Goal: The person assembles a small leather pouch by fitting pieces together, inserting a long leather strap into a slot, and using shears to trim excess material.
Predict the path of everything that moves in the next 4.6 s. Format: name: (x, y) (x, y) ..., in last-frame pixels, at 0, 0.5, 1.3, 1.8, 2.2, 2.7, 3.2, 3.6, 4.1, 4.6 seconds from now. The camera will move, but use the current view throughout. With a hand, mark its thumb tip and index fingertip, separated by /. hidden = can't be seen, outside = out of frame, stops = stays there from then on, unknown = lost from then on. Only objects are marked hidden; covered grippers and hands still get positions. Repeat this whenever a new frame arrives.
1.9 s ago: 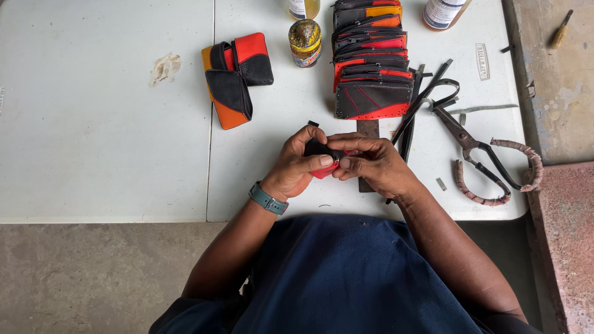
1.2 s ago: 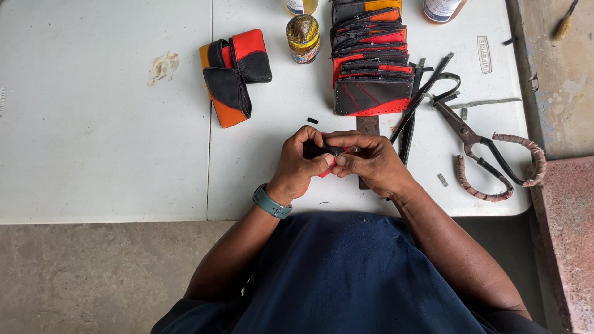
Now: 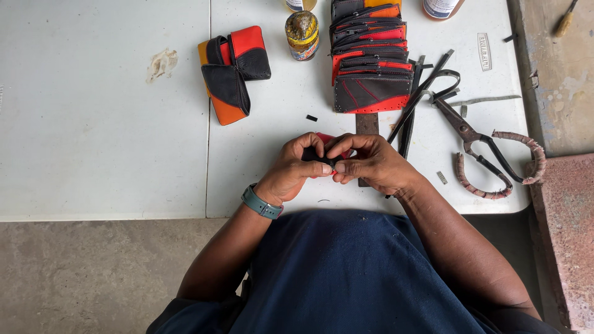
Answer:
red and black leather pouch: (326, 153) (328, 153) (331, 149) (355, 163) (344, 170) (339, 189) (346, 195) (349, 198) (336, 186) (335, 156)
left hand: (326, 168)/(320, 155) (330, 171)/(327, 156) (340, 161)/(336, 140) (355, 132)/(358, 122) (350, 147)/(359, 128) (343, 175)/(343, 148) (344, 178)/(347, 154) (347, 179)/(349, 160) (322, 158)/(327, 142) (342, 175)/(325, 165)
right hand: (337, 169)/(330, 157) (336, 175)/(332, 155) (354, 163)/(358, 154) (344, 163)/(353, 122) (367, 149)/(360, 122) (355, 180)/(351, 160) (352, 182)/(352, 170) (358, 180)/(354, 176) (348, 194)/(344, 163) (361, 171)/(363, 161)

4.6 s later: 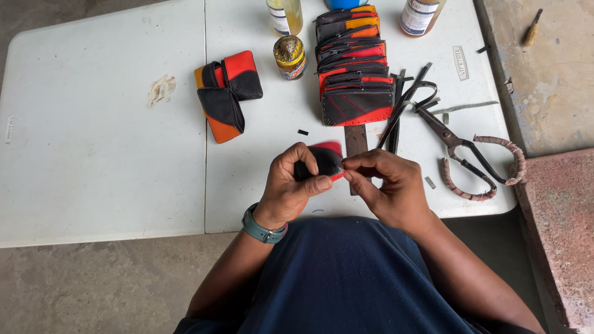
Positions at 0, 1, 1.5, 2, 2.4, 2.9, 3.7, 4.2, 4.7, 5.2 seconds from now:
red and black leather pouch: (321, 162) (324, 149) (329, 158) (327, 167) (332, 173) (323, 176) (349, 155) (345, 170) (353, 187) (385, 152)
long black leather strap: hidden hidden hidden hidden hidden hidden hidden (424, 80) (412, 88) (424, 86)
left hand: (329, 179)/(313, 171) (333, 174)/(319, 154) (335, 182)/(322, 170) (313, 188)/(307, 166) (320, 186)/(317, 168) (281, 174)/(285, 157) (360, 174)/(359, 132) (362, 186)/(356, 150) (360, 150)/(358, 151) (398, 112)/(393, 97)
right hand: (347, 175)/(348, 165) (362, 179)/(366, 174) (353, 191)/(357, 187) (336, 195)/(337, 188) (347, 196)/(345, 189) (441, 141)/(426, 129) (354, 176)/(354, 162) (355, 173)/(357, 166) (420, 86)/(426, 82) (435, 87)/(434, 84)

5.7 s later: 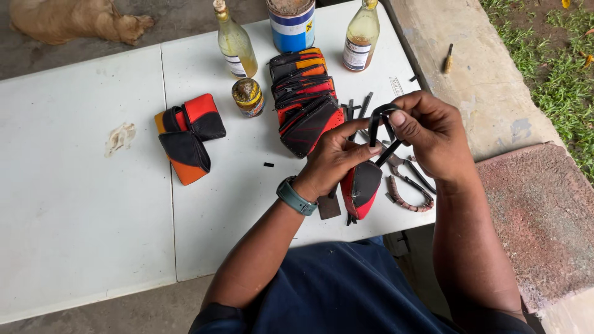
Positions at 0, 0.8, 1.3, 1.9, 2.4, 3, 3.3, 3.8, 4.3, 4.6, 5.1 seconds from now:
red and black leather pouch: (360, 187) (359, 176) (359, 211) (335, 191) (332, 191) (333, 167) (328, 165) (333, 162) (333, 164) (334, 165) (323, 176)
long black leather strap: (381, 111) (374, 122) (388, 115) (325, 112) (323, 116) (443, 143) (404, 177) (404, 176) (390, 175) (389, 175) (383, 178)
left hand: (377, 149)/(380, 124) (367, 138)/(350, 105) (374, 174)/(369, 183) (328, 140)/(335, 151) (323, 138)/(333, 149) (324, 160)/(323, 150) (321, 172)/(318, 155) (311, 163)/(320, 158) (318, 165)/(330, 160) (334, 175)/(333, 161) (312, 180)/(310, 169)
right hand: (395, 115)/(390, 112) (378, 130)/(366, 141) (403, 87)/(402, 93) (370, 189)/(357, 179) (342, 183)/(342, 161) (438, 150)/(437, 144) (363, 171)/(360, 169) (354, 166)/(365, 155) (345, 169)/(361, 157) (346, 171)/(361, 158) (346, 171)/(344, 167)

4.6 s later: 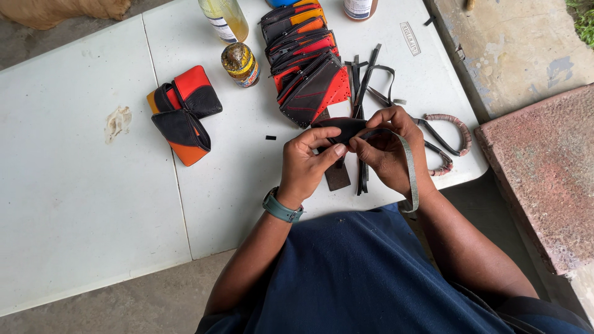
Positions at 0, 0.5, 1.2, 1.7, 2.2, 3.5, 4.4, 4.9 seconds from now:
red and black leather pouch: (340, 135) (327, 149) (325, 151) (325, 156) (330, 160) (330, 166) (327, 154) (327, 157)
long black leather strap: (403, 144) (395, 148) (392, 145) (392, 148) (381, 154) (373, 174) (377, 145) (361, 147)
left hand: (341, 146)/(340, 130) (317, 155)/(313, 142) (325, 159)/(320, 147) (327, 161)/(317, 158) (337, 156)/(334, 144) (306, 198)/(299, 184) (321, 180)/(304, 150) (321, 187)/(308, 138)
right hand: (353, 141)/(371, 125) (353, 142)/(350, 137) (357, 143)/(354, 141) (355, 142)/(352, 142) (359, 147)/(355, 142) (347, 177)/(345, 168) (354, 151)/(354, 145) (347, 153)/(350, 146)

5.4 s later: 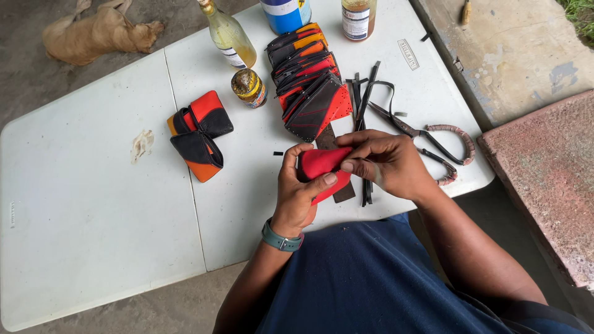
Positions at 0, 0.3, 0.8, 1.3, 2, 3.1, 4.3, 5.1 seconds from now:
red and black leather pouch: (324, 172) (323, 176) (321, 177) (321, 178) (319, 181) (314, 173) (314, 179) (315, 180)
long black leather strap: (351, 162) (355, 156) (355, 158) (351, 159) (345, 166) (324, 184) (329, 181) (330, 180)
left hand: (333, 177)/(313, 147) (331, 182)/(311, 151) (328, 181)/(309, 151) (320, 185)/(310, 144) (322, 189)/(310, 153) (318, 201)/(304, 183) (306, 193)/(301, 185) (305, 196)/(301, 187)
right hand: (345, 167)/(344, 162) (369, 147)/(372, 144) (371, 147)/(374, 146) (364, 140)/(365, 142) (363, 144)/(365, 141) (333, 180)/(338, 182) (337, 185)/(348, 184) (338, 182)/(336, 157)

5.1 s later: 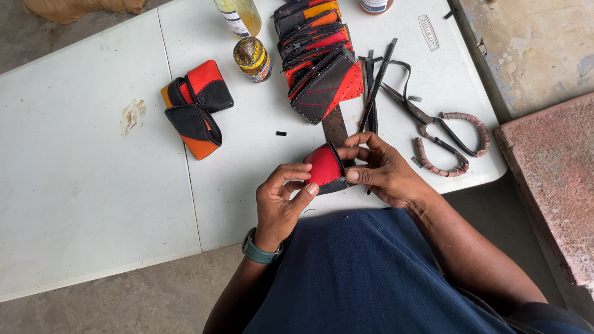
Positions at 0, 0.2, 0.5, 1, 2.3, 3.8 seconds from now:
red and black leather pouch: (326, 169) (328, 167) (333, 180) (341, 177) (344, 165) (343, 166)
long black leather strap: (342, 170) (347, 165) (348, 166) (357, 167) (345, 165) (356, 166)
large shears with wrapped handles: (426, 120) (426, 120) (426, 120) (426, 120) (451, 106) (430, 164)
left hand: (315, 187)/(311, 176) (319, 185)/(315, 176) (330, 216)/(314, 138) (358, 214)/(351, 155) (360, 200)/(340, 159) (348, 205)/(348, 152)
right hand: (350, 173)/(348, 144) (327, 186)/(326, 128) (338, 200)/(324, 146) (365, 163)/(360, 142) (466, 140)/(472, 100) (444, 180)/(431, 147)

